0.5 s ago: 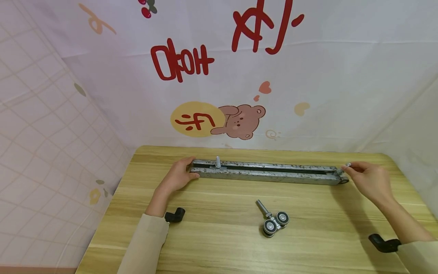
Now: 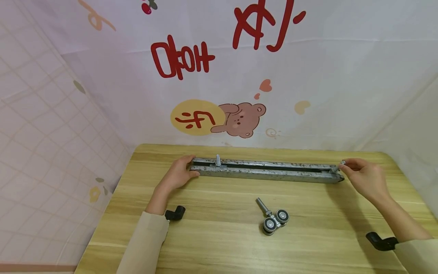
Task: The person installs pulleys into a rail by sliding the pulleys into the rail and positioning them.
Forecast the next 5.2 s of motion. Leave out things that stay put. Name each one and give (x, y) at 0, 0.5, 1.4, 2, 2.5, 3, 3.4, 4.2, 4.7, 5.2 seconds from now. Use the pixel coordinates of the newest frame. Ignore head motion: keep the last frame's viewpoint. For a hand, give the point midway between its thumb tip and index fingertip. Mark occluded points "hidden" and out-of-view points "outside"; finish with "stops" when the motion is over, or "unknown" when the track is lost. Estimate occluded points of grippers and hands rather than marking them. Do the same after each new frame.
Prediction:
metal four-wheel pulley with bolt: (334, 171) (329, 171) (321, 170) (315, 169) (311, 169) (307, 169) (304, 169) (295, 168) (289, 168) (282, 167)
right hand: (344, 165) (338, 165) (328, 164) (322, 164) (318, 164) (314, 164) (311, 163) (301, 163) (294, 162) (287, 162)

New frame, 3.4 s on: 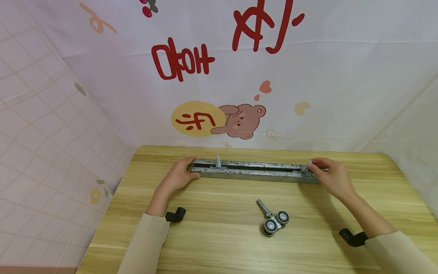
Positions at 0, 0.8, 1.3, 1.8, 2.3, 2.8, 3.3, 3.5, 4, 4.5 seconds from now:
metal four-wheel pulley with bolt: (304, 170) (295, 169) (289, 169) (282, 168) (278, 168) (273, 167) (269, 167) stops
right hand: (311, 164) (301, 164) (294, 163) (287, 163) (282, 163) (276, 163) (273, 163) (271, 163) (270, 163) (276, 164)

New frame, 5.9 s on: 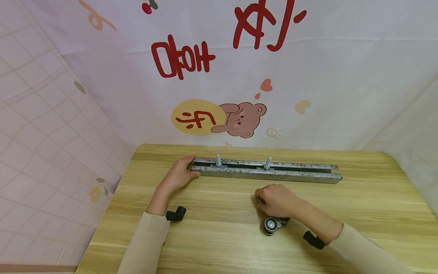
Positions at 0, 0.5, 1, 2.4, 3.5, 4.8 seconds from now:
metal four-wheel pulley with bolt: (274, 220) (276, 221) (278, 225) (289, 227) (305, 216) (323, 203)
right hand: (261, 206) (260, 206) (265, 207) (299, 228) (317, 215) (335, 198)

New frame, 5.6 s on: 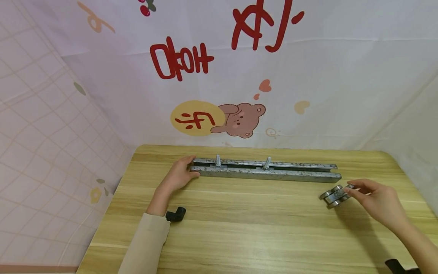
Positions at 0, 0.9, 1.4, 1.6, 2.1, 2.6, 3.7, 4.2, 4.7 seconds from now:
metal four-wheel pulley with bolt: (336, 196) (347, 190) (350, 188) (351, 187) (356, 184) (361, 181) (355, 176) (352, 175) (349, 174)
right hand: (349, 188) (360, 182) (365, 180) (366, 178) (372, 174) (376, 171) (370, 167) (365, 166) (361, 164)

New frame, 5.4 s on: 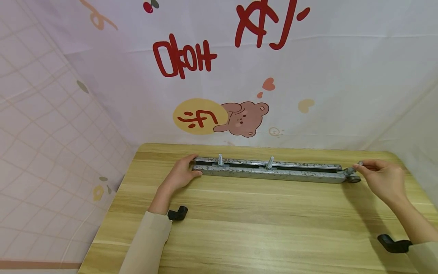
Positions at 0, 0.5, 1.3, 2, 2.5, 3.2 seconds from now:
metal four-wheel pulley with bolt: (349, 174) (344, 173) (338, 171) (331, 170) (327, 169) (322, 169)
right hand: (360, 166) (353, 166) (347, 164) (341, 163) (335, 163) (329, 163)

